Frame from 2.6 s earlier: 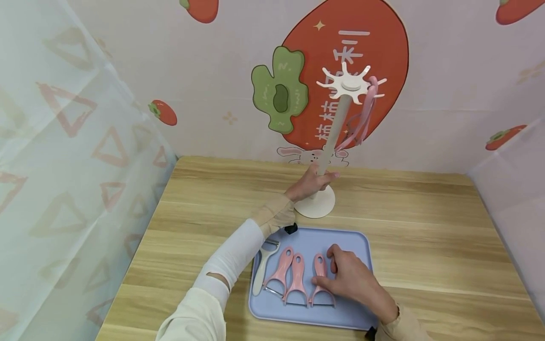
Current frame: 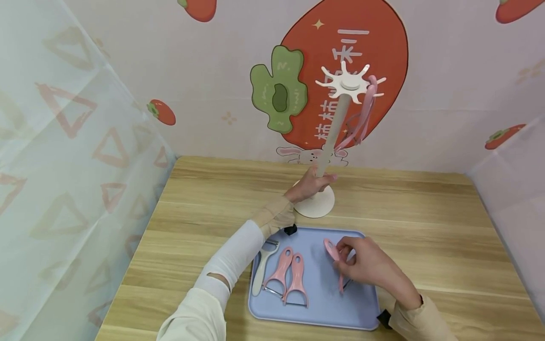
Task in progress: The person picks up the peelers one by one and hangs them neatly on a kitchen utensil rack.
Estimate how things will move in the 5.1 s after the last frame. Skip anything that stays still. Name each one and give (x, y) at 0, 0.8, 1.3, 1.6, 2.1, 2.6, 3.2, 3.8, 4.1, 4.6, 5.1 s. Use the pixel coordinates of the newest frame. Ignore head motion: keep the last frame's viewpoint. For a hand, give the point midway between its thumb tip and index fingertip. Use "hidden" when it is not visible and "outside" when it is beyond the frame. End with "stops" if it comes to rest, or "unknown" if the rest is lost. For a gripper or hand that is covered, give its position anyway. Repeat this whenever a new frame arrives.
pink peeler: (338, 264) (352, 241) (356, 232) (360, 225) (364, 214) (367, 203) (378, 177) (383, 160) (385, 153) (387, 138) (388, 128)
left hand: (335, 174) (336, 173) (335, 173) (335, 173) (330, 180) (329, 181) (332, 178) (330, 179) (327, 180) (328, 181) (332, 179)
right hand: (333, 261) (345, 239) (350, 231) (353, 225) (358, 213) (363, 201) (375, 177) (380, 158) (382, 150) (384, 135) (386, 123)

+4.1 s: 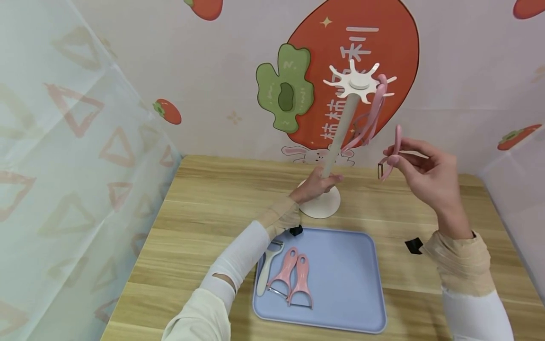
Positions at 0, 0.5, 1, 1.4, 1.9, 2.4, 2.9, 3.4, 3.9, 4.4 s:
pink peeler: (393, 153) (396, 139) (397, 128) (399, 120) (402, 111) (400, 101) (397, 93) (395, 82) (387, 83) (379, 88)
right hand: (391, 151) (393, 135) (395, 123) (397, 116) (400, 108) (399, 99) (396, 90) (394, 81) (384, 84) (376, 88)

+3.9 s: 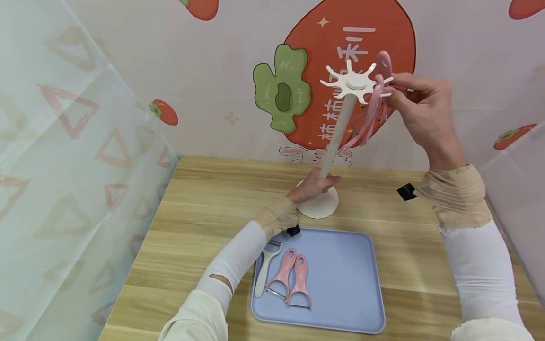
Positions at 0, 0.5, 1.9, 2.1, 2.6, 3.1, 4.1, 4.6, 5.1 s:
pink peeler: (384, 83) (376, 88) (370, 102) (369, 103) (362, 106) stops
right hand: (381, 85) (373, 88) (368, 101) (368, 103) (368, 109) (340, 148) (314, 166) (317, 161) (317, 159)

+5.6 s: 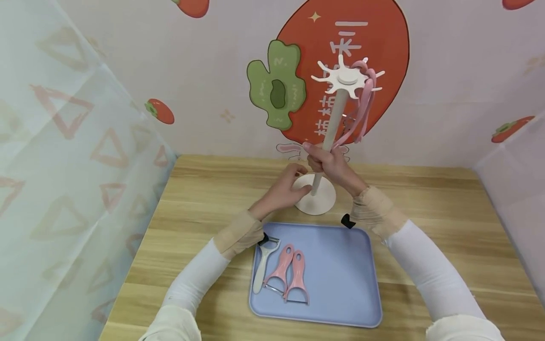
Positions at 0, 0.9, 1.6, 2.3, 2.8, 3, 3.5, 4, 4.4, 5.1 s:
white peeler: (262, 262) (262, 262) (265, 260) (266, 259) (263, 247) (263, 238) (269, 221) (271, 204) (272, 185) (277, 156)
left hand: (306, 179) (271, 224) (266, 252) (266, 253) (264, 243) (262, 235) (265, 219) (267, 203) (267, 186) (271, 155)

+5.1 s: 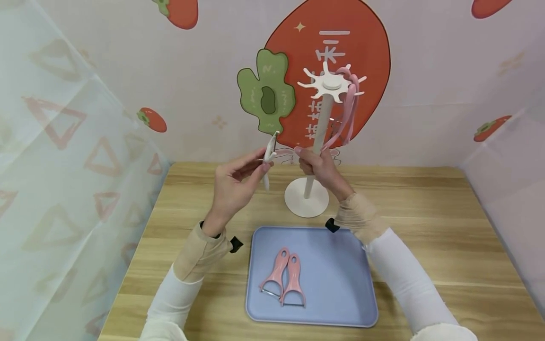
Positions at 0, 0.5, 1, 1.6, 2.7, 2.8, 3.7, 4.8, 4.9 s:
white peeler: (268, 160) (269, 141) (271, 124) (276, 104) (291, 95) (292, 94) (298, 94) (307, 97) (307, 97)
left hand: (262, 158) (264, 142) (266, 126) (271, 103) (287, 94) (287, 94) (293, 93) (302, 97) (301, 97)

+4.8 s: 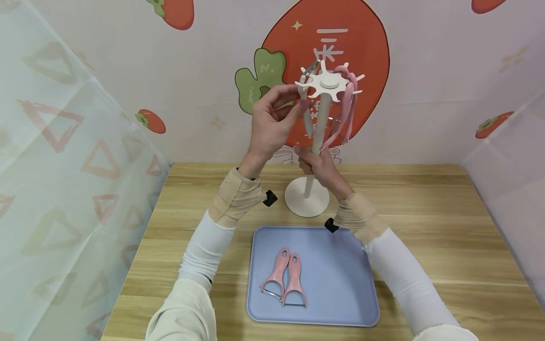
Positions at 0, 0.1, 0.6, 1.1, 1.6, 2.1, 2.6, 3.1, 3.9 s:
left hand: (300, 96) (299, 97) (296, 101) (287, 118) (286, 153) (283, 186) (280, 221) (280, 243) (282, 258)

